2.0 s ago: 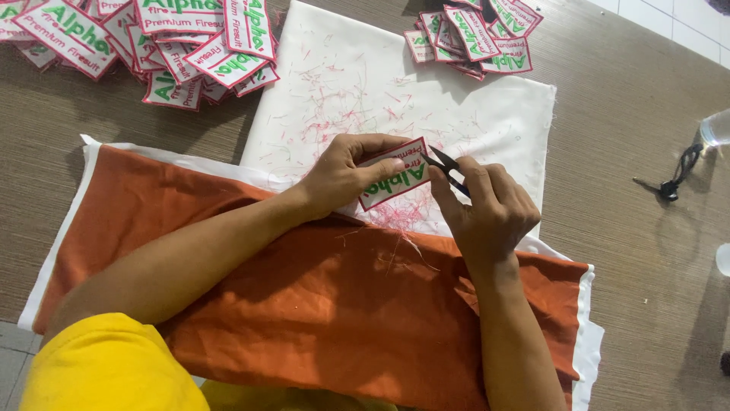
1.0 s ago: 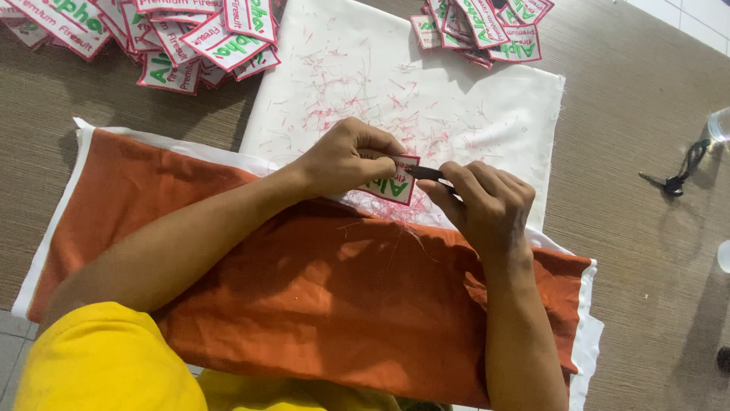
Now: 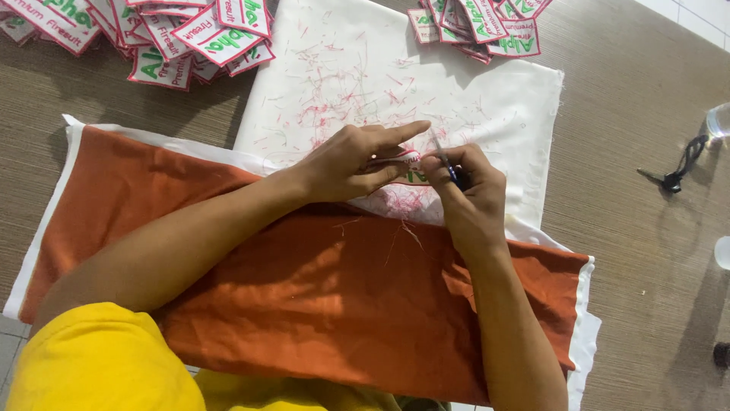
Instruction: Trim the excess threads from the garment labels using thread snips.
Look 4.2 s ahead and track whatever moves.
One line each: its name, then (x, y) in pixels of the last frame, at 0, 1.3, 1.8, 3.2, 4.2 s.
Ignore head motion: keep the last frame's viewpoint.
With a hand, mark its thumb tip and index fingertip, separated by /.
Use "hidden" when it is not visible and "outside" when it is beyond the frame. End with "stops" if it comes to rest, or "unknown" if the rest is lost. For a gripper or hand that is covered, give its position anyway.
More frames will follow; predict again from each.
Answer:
left hand: (402, 169)/(426, 122) (403, 133)/(415, 131) (402, 139)/(414, 139) (413, 152)/(418, 120) (403, 164)/(417, 124)
right hand: (426, 156)/(424, 158) (429, 158)/(441, 163) (424, 160)/(440, 168) (435, 147)/(424, 160) (421, 163)/(439, 165)

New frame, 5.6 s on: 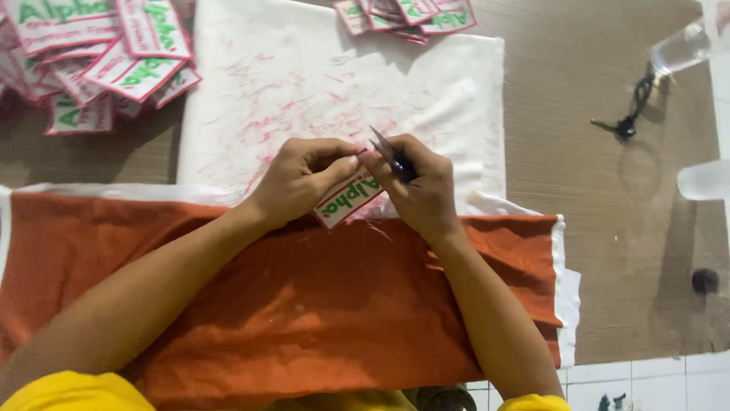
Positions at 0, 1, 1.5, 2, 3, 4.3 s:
red-bordered Alpha label: (351, 190) (366, 161) (363, 153) (360, 159) (365, 172) (361, 154)
black thread snips: (392, 156) (423, 146) (395, 157) (392, 161) (429, 150) (413, 135)
left hand: (357, 160)/(371, 155) (362, 156)/(370, 141) (357, 143)/(366, 133) (355, 145)/(365, 138) (362, 164)/(372, 151) (354, 169)/(363, 164)
right hand: (367, 154)/(373, 157) (397, 136)/(391, 146) (375, 157)/(399, 155) (371, 163)/(396, 160) (400, 137)/(397, 142) (414, 145)/(407, 163)

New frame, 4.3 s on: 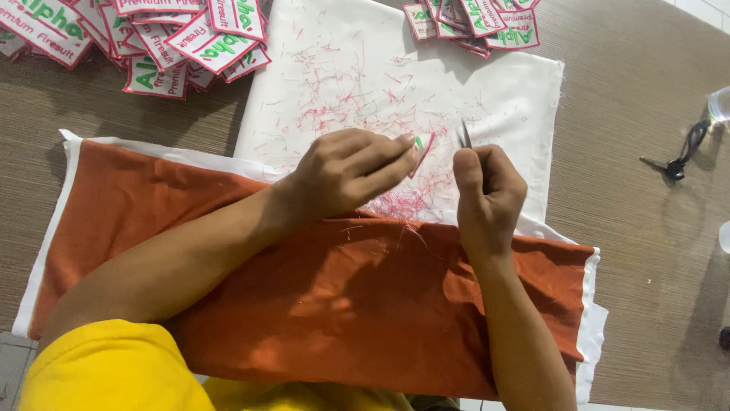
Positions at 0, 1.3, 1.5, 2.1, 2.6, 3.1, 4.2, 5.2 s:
red-bordered Alpha label: (420, 151) (409, 167) (412, 171) (405, 167) (405, 170) (406, 168) (409, 168) (407, 176)
black thread snips: (467, 142) (473, 156) (473, 162) (457, 163) (445, 165) (464, 171) hidden (466, 172)
left hand: (411, 165)/(419, 161) (377, 96)/(396, 94) (417, 163)/(426, 149) (413, 159)/(417, 123) (405, 157)/(417, 121) (405, 158)/(416, 123) (410, 158)/(418, 128) (410, 165)/(420, 135)
right hand: (468, 151)/(455, 169) (453, 144)/(437, 150) (456, 152)/(457, 144) (440, 159)/(467, 156) (432, 159)/(452, 162) (440, 171)/(462, 161) (485, 161)/(479, 155) (449, 156)/(452, 157)

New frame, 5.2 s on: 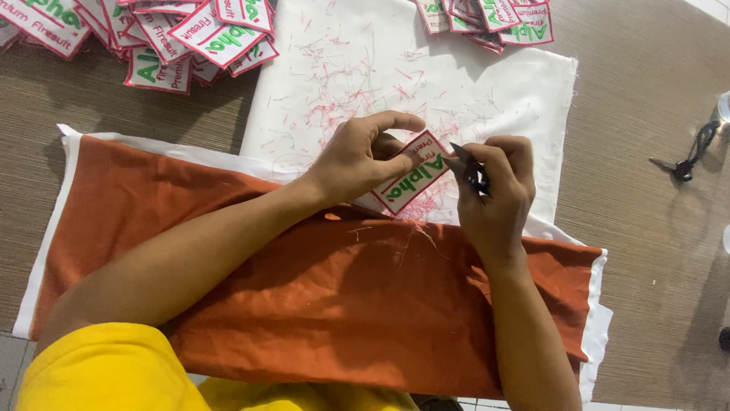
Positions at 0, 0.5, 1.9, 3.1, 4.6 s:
red-bordered Alpha label: (411, 171) (412, 161) (435, 149) (416, 153) (422, 149)
black thread snips: (471, 169) (539, 148) (536, 147) (461, 167) (457, 167)
left hand: (414, 160)/(425, 129) (414, 150)/(423, 133) (431, 157)/(437, 141) (414, 160)/(422, 154) (414, 155)/(425, 154)
right hand: (454, 152)/(457, 153) (509, 134)/(518, 114) (518, 136)/(495, 145) (443, 162)/(461, 155) (434, 163)/(458, 162)

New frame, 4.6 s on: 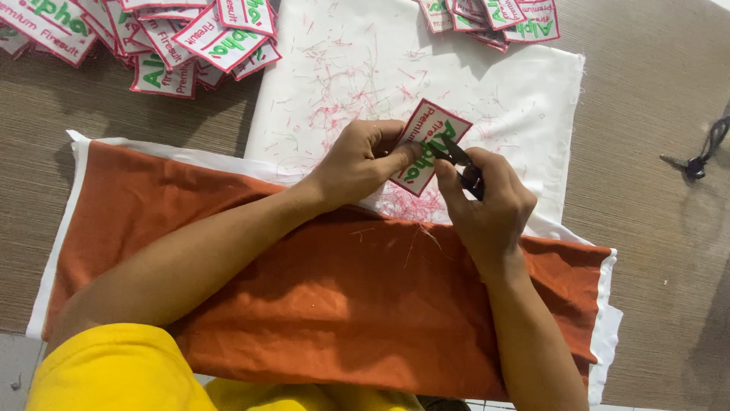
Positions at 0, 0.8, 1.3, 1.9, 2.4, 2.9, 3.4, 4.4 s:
red-bordered Alpha label: (427, 146) (426, 142) (429, 145) (430, 144) (434, 152) (444, 140) (448, 143) (452, 148)
black thread snips: (462, 164) (457, 163) (468, 167) (483, 166) (512, 160) (482, 156) (465, 158) (473, 160)
left hand: (418, 152)/(429, 152) (425, 147)/(429, 147) (430, 147)/(436, 151) (429, 147)/(434, 153) (428, 147)/(442, 158) (430, 148)/(432, 133) (424, 151)/(425, 110) (434, 159)/(435, 115)
right hand: (439, 160)/(462, 159) (440, 163)/(461, 164) (451, 157)/(463, 168) (468, 152)/(473, 166) (458, 152)/(490, 161) (465, 154)/(482, 150) (449, 158)/(478, 150) (455, 156)/(483, 148)

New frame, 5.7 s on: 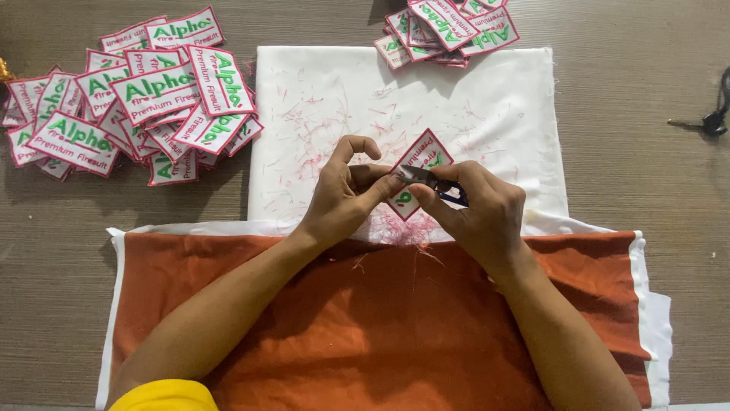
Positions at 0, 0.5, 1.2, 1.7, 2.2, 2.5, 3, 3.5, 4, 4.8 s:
red-bordered Alpha label: (416, 174) (422, 171) (431, 184) (430, 170) (435, 177) (424, 181) (416, 194) (413, 205) (417, 193) (412, 205)
black thread snips: (433, 183) (484, 171) (502, 160) (478, 169) (491, 175) (430, 228) (443, 185) (457, 184) (459, 182) (444, 185)
left hand: (402, 179)/(385, 155) (400, 177)/(387, 154) (412, 196)/(413, 163) (399, 168)/(399, 150) (395, 173)/(400, 156) (389, 171)/(397, 154) (385, 176)/(401, 167) (389, 178)/(408, 169) (360, 139)/(373, 146) (397, 177)/(391, 133)
right hand: (416, 186)/(437, 172) (442, 161)/(469, 149) (478, 159)/(462, 144) (462, 157)/(447, 165) (472, 181)/(500, 162) (417, 242)/(448, 215) (422, 184)/(446, 172) (435, 178)/(452, 171) (435, 174)/(431, 187) (427, 183)/(452, 180)

